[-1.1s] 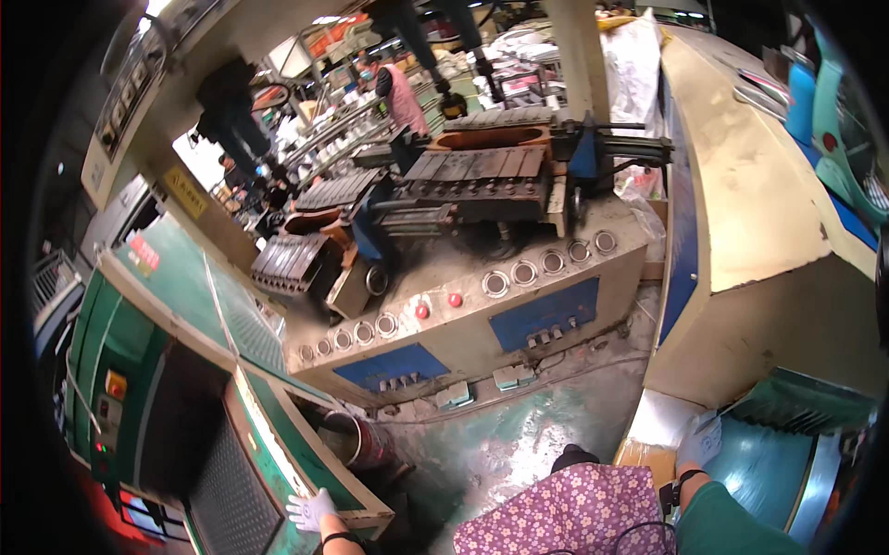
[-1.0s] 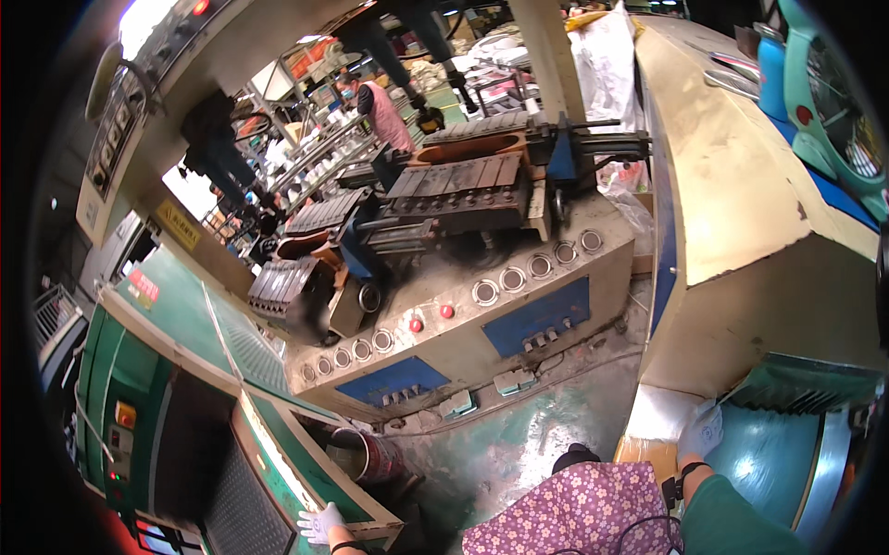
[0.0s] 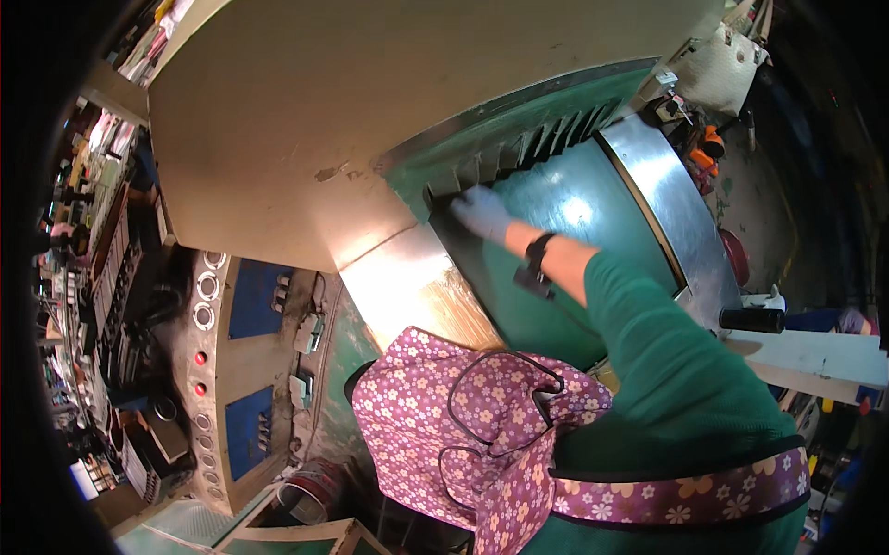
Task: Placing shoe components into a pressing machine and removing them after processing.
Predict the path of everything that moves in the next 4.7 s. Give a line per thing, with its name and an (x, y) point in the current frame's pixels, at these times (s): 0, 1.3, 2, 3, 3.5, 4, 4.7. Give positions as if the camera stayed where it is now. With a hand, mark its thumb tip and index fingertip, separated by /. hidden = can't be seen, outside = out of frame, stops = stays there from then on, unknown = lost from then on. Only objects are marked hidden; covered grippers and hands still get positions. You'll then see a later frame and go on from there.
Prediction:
left hand: (320, 552)/outside (311, 545)/outside (314, 548)/outside (311, 546)/outside (319, 549)/outside outside (285, 407)/(281, 390)
right hand: (466, 198)/(466, 186) (408, 258)/(414, 226) (411, 248)/(421, 219) (409, 243)/(420, 215) (430, 265)/(433, 235) (432, 285)/(433, 251) (416, 280)/(419, 258)

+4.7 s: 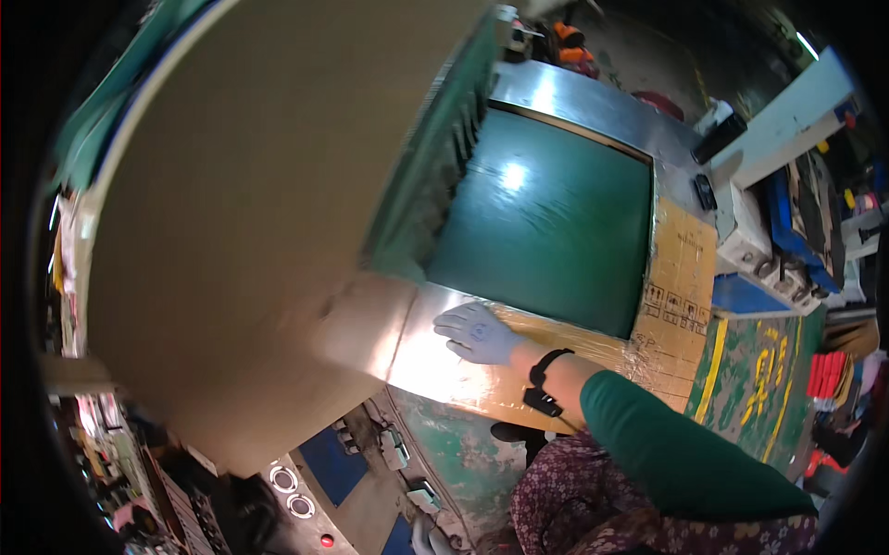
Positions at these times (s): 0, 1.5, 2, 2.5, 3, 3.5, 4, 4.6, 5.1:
black shoe on a pale green last: hidden hidden hidden (414, 227) (586, 392) outside outside outside outside
left hand: (439, 531)/(422, 520) (450, 182)/(441, 161) (371, 176)/(342, 170) (465, 208)/(454, 216) (595, 419)/(554, 377) outside outside outside outside

